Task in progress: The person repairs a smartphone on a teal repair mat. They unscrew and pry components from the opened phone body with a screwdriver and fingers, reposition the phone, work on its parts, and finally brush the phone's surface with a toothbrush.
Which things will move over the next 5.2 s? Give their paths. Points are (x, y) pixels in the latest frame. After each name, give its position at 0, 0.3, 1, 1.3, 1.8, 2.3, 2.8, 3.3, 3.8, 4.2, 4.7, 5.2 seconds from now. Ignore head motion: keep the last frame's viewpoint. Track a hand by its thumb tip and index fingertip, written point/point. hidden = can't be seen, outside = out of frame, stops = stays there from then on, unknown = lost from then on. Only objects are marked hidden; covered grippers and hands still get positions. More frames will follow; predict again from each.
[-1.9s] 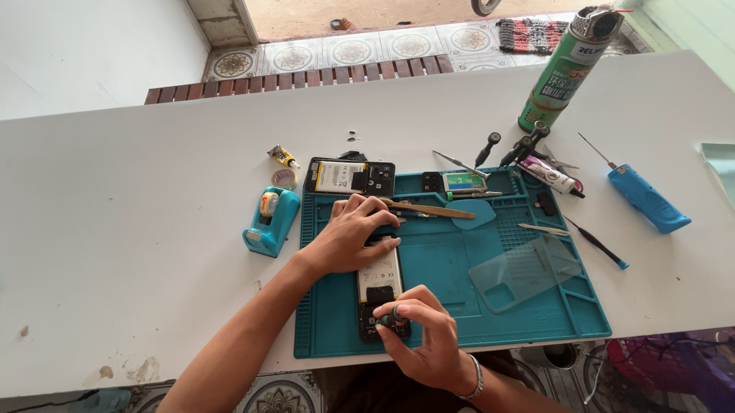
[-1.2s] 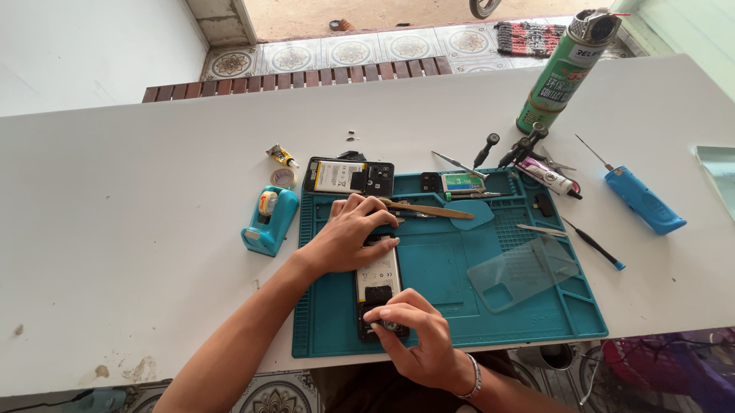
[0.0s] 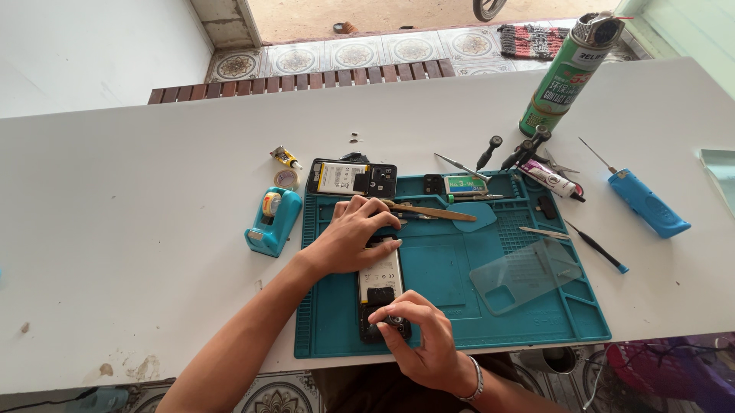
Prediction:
opened black smartphone with exposed battery: (381, 287) (381, 287) (380, 289) (381, 287) (384, 287) (381, 288) (381, 290) (366, 290) (329, 232) (332, 224) (317, 219) (375, 225)
grey precision screwdriver: (392, 319) (393, 319) (392, 320) (393, 319) (398, 322) (394, 323) (399, 330) (401, 301) (402, 277) (418, 268) (407, 243) (407, 243)
left hand: (398, 249)/(397, 229) (397, 249)/(397, 229) (397, 250)/(396, 230) (399, 249)/(398, 229) (408, 254)/(400, 243) (417, 299)/(407, 271) (419, 295)/(396, 272) (379, 233)/(368, 250) (368, 214)/(361, 229) (357, 196)/(355, 213) (278, 182)/(322, 194) (349, 196)/(375, 201)
right hand: (380, 326)/(387, 308) (380, 326)/(387, 307) (381, 327)/(388, 306) (381, 325)/(387, 306) (384, 328)/(391, 309) (380, 329)/(387, 313) (385, 334)/(392, 319) (487, 354)/(489, 336) (395, 285)/(387, 269) (403, 276)/(392, 261) (410, 222)/(411, 201) (410, 273)/(403, 223)

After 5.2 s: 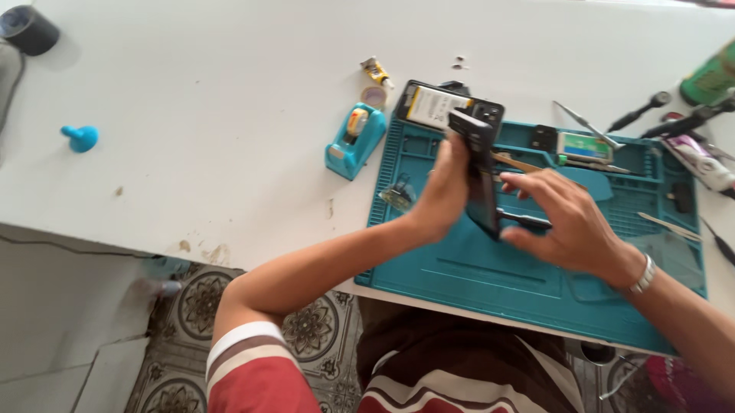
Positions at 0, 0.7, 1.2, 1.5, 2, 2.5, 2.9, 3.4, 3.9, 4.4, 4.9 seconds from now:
opened black smartphone with exposed battery: (479, 174) (504, 249) (493, 247) (495, 248) (495, 249) (497, 249) (498, 252) (479, 250) stops
grey precision screwdriver: (523, 219) (523, 219) (523, 219) (523, 219) (523, 219) (523, 219) (523, 219) (560, 186) (561, 197) (572, 185) (550, 180)
teal tape dispenser: (356, 140) (356, 140) (356, 140) (362, 134) (365, 128) (368, 134) (363, 141) stops
left hand: (455, 134)/(477, 146) (372, 140)/(374, 143) (366, 173)/(335, 126) (358, 167)/(340, 116) (363, 153)/(346, 107) (372, 169)/(350, 117) (338, 179)/(335, 161) (336, 205)/(330, 198) (334, 196)/(321, 198) (511, 196)/(498, 189) (485, 173)/(470, 185)
right hand: (502, 235)/(509, 179) (508, 248)/(517, 249) (497, 252)/(503, 220) (499, 257)/(503, 221) (499, 257)/(504, 222) (505, 255)/(509, 223) (506, 257)/(508, 225) (540, 201)/(549, 183) (521, 205)/(528, 189) (524, 191)/(533, 177) (506, 188)/(520, 156)

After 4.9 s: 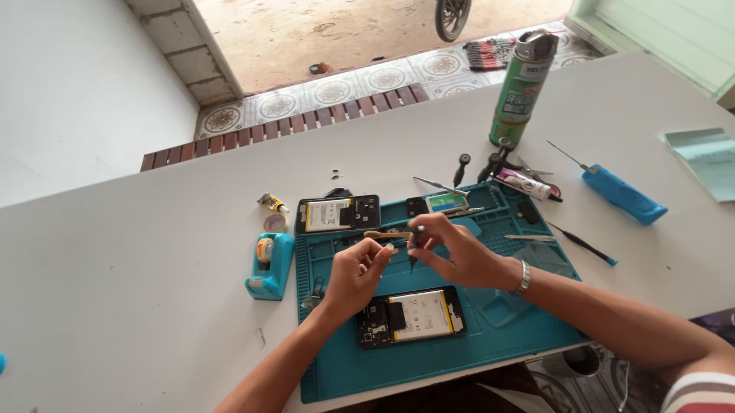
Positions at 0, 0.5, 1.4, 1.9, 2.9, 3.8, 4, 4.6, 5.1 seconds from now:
grey precision screwdriver: (417, 244) (426, 251) (413, 263) (416, 256) (419, 254) (416, 254) (415, 253) (415, 255) (413, 258)
left hand: (391, 250)/(388, 264) (395, 251)/(387, 276) (383, 235)/(386, 261) (383, 235)/(386, 260) (382, 235)/(387, 259) (383, 234)/(390, 259) (382, 233)/(390, 259) (384, 235)/(387, 263) (389, 240)/(398, 262)
right hand: (410, 256)/(406, 228) (416, 267)/(424, 253) (418, 276)/(422, 260) (417, 267)/(422, 251) (419, 266)/(426, 251) (417, 265)/(424, 250) (417, 264)/(425, 249) (415, 268)/(422, 251) (413, 269)/(417, 252)

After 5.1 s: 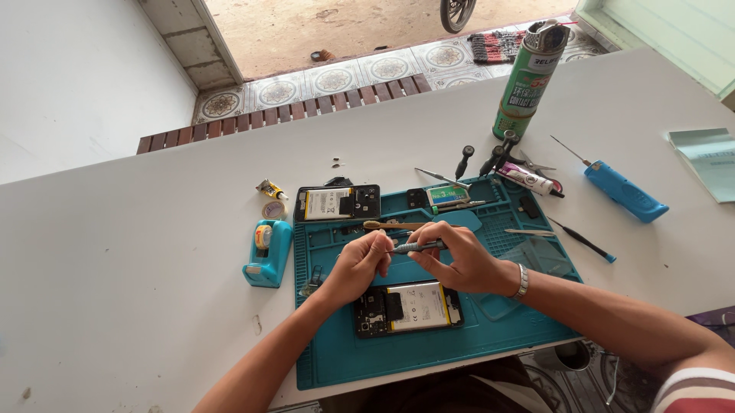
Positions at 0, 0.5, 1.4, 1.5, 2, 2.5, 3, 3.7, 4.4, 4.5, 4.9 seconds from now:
opened black smartphone with exposed battery: (408, 309) (408, 309) (409, 306) (406, 286) (374, 242) (381, 249) (377, 245) (379, 243) (383, 245) (384, 245) (376, 248)
grey precision screwdriver: (412, 247) (448, 211) (450, 208) (458, 199) (457, 201) (446, 208) (435, 233) (421, 261) (409, 273) (409, 273) (411, 280)
left hand: (388, 229)/(396, 252) (377, 242)/(364, 251) (418, 322)/(395, 301) (412, 290)/(403, 281) (373, 228)/(389, 228) (362, 226)/(401, 234) (346, 218)/(394, 224) (345, 217)/(394, 224) (355, 223)/(401, 228) (355, 224)/(399, 229) (363, 230)/(380, 231)
right hand: (410, 258)/(415, 242) (441, 216)/(456, 207) (442, 213)/(459, 204) (451, 204)/(469, 194) (451, 208)/(467, 192) (441, 217)/(454, 203) (432, 245)/(437, 226) (421, 274)/(419, 251) (419, 287)/(413, 269) (419, 287)/(413, 269) (417, 294)/(416, 277)

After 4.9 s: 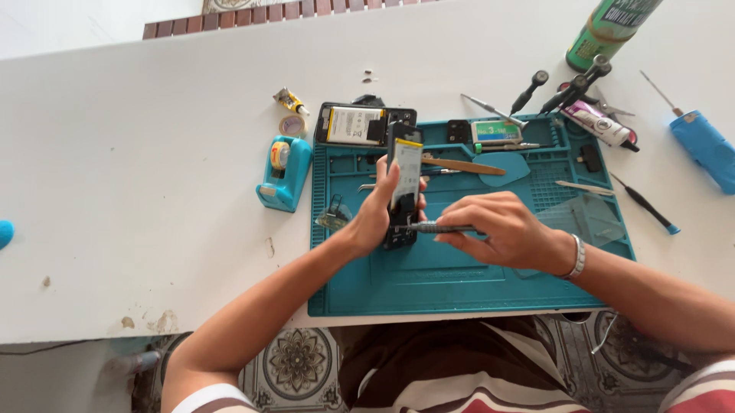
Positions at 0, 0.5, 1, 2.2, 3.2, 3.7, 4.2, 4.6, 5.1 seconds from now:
opened black smartphone with exposed battery: (403, 186) (393, 191) (390, 193) (393, 196) (391, 195) (400, 189) (404, 266) (407, 273) (406, 274)
grey precision screwdriver: (438, 227) (436, 233) (432, 235) (433, 238) (433, 238) (458, 201) (460, 186) (449, 204) (449, 208)
left hand: (390, 164)/(408, 166) (390, 171)/(396, 159) (396, 175)/(410, 169) (400, 180)/(412, 172) (398, 176)/(411, 171) (399, 166)/(422, 171) (425, 266)/(428, 256) (427, 287)/(429, 251) (436, 270)/(437, 245)
right hand: (442, 243)/(445, 225) (433, 255)/(437, 222) (431, 244)/(439, 232) (436, 257)/(434, 229) (436, 252)/(434, 233) (447, 212)/(458, 205) (440, 194)/(446, 187) (433, 220)/(444, 210) (438, 223)/(440, 209)

